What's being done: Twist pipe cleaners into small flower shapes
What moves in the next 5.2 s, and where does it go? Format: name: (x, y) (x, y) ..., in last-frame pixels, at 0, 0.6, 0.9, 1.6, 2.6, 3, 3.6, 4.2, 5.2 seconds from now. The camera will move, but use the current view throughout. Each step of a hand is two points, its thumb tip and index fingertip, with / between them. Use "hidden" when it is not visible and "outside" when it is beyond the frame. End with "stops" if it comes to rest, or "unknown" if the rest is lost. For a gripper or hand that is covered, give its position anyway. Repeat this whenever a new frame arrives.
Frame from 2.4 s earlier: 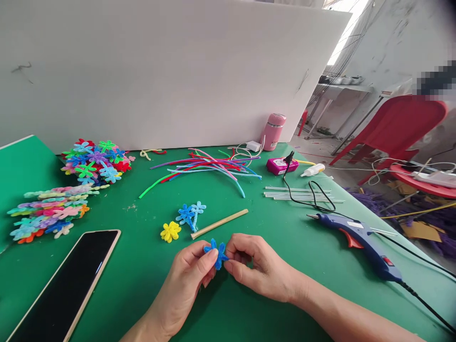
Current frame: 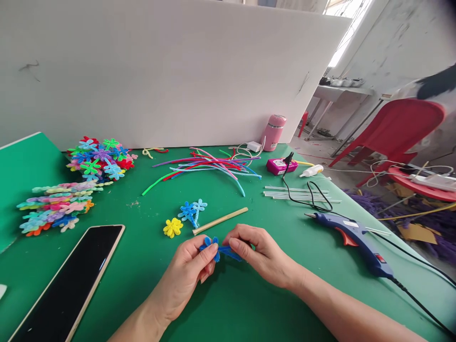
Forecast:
blue pipe cleaner flower: (214, 249) (214, 253) (210, 252) (216, 259) (216, 251) (210, 247) (215, 255) (217, 251) (210, 248)
left hand: (220, 244)/(211, 259) (219, 246)/(210, 262) (216, 243)/(207, 260) (222, 251)/(212, 266) (222, 251)/(218, 267) (216, 243)/(211, 252) (222, 250)/(215, 258) (224, 251)/(220, 265) (217, 242)/(212, 252)
right hand: (230, 243)/(227, 253) (230, 249)/(225, 251) (234, 250)/(221, 249) (229, 260)/(224, 256) (225, 250)/(234, 259) (235, 235)/(228, 230) (229, 262)/(223, 255) (226, 248)/(233, 259) (228, 248)/(222, 238)

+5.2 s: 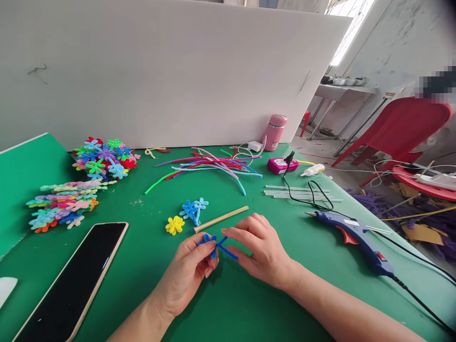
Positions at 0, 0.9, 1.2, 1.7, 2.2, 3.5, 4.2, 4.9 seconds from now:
left hand: (217, 239)/(213, 248) (225, 248)/(224, 262) (225, 247)/(224, 262) (213, 237)/(207, 245) (220, 242)/(216, 252) (219, 243)/(221, 252) (222, 243)/(217, 258) (221, 244)/(214, 253)
right hand: (229, 244)/(223, 234) (227, 245)/(234, 258) (227, 247)/(233, 259) (234, 240)/(223, 225) (226, 252)/(222, 245) (228, 243)/(233, 256) (226, 245)/(228, 258) (224, 258)/(224, 251)

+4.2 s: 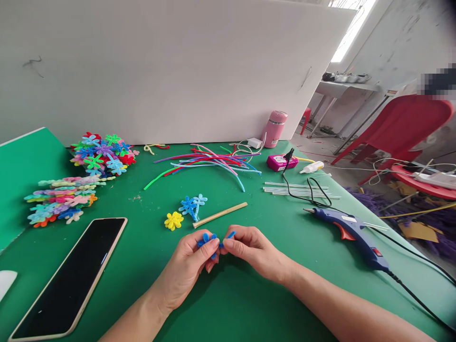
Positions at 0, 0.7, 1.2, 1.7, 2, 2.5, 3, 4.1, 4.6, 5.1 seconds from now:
blue pipe cleaner flower: (211, 243) (209, 244) (211, 245) (214, 244) (215, 245) (216, 229) (210, 220) (215, 227) (216, 230) (210, 231)
left hand: (220, 238)/(215, 252) (219, 239)/(212, 248) (222, 240)/(214, 254) (224, 242)/(225, 259) (225, 242)/(225, 258) (230, 227)/(223, 248) (218, 215)/(215, 226) (224, 226)/(224, 238) (226, 228)/(224, 242) (223, 225)/(221, 235)
right hand: (223, 239)/(226, 252) (222, 252)/(222, 245) (224, 245)/(231, 261) (226, 241)/(238, 254) (226, 240)/(239, 253) (229, 221)/(237, 230) (240, 205)/(232, 208) (227, 226)/(233, 243) (229, 227)/(240, 243) (228, 221)/(231, 246)

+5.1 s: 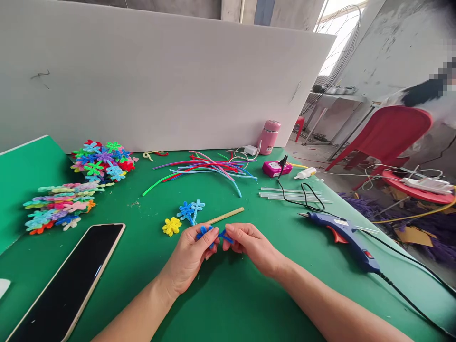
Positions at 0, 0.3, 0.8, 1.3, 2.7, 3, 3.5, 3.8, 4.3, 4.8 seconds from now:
blue pipe cleaner flower: (207, 235) (205, 231) (208, 236) (209, 235) (201, 230) (205, 233) (207, 233) (210, 235) (201, 227) (205, 231)
left hand: (220, 229)/(219, 239) (217, 226)/(211, 234) (220, 231)/(213, 240) (222, 231)/(221, 247) (213, 227)/(207, 232) (217, 232)/(212, 237) (221, 231)/(218, 242) (225, 233)/(219, 247) (212, 225)/(206, 232) (216, 229)/(211, 237)
right hand: (225, 225)/(228, 249) (227, 232)/(221, 216) (224, 239)/(226, 248) (223, 231)/(229, 247) (223, 240)/(216, 224) (221, 241)/(223, 243) (224, 231)/(229, 250) (227, 232)/(236, 244) (227, 233)/(220, 224) (221, 239)/(219, 233)

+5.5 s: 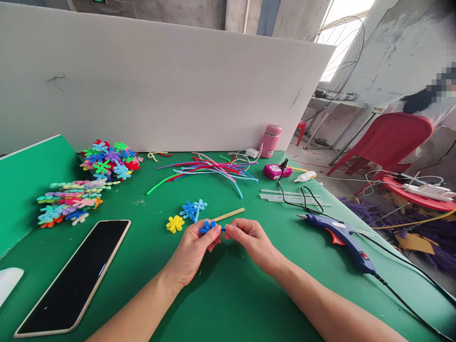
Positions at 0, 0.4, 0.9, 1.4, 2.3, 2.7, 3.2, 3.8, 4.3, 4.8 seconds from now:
left hand: (221, 226)/(218, 236) (224, 228)/(224, 238) (216, 222)/(210, 228) (217, 224)/(212, 233) (226, 230)/(221, 245) (224, 232)/(220, 247) (215, 225)/(210, 233) (220, 231)/(214, 234) (226, 231)/(222, 241) (208, 212)/(216, 226)
right hand: (225, 225)/(228, 242) (228, 225)/(234, 240) (228, 227)/(220, 225) (224, 235)/(221, 228) (229, 223)/(235, 237) (228, 224)/(234, 236) (227, 236)/(219, 221) (225, 233)/(232, 248) (229, 228)/(239, 238) (229, 222)/(234, 239)

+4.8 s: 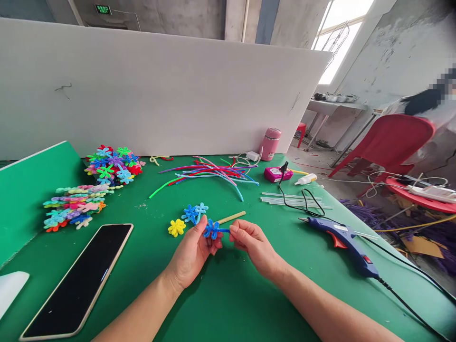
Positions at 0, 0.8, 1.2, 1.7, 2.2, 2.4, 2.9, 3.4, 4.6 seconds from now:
blue pipe cleaner flower: (212, 229) (206, 229) (207, 230) (210, 232) (214, 237) (215, 240) (214, 213) (224, 219) (238, 219)
left hand: (209, 216)/(217, 229) (216, 227)/(213, 241) (218, 231)/(215, 242) (223, 231)/(220, 242) (227, 233)/(223, 252) (230, 236)/(226, 255) (222, 229)/(228, 228) (225, 231)/(225, 245) (228, 236)/(223, 250)
right hand: (230, 226)/(235, 243) (225, 240)/(221, 231) (226, 239)/(227, 241) (229, 232)/(236, 245) (234, 230)/(241, 238) (234, 233)/(242, 237) (223, 232)/(226, 245) (228, 227)/(223, 230) (231, 226)/(228, 223)

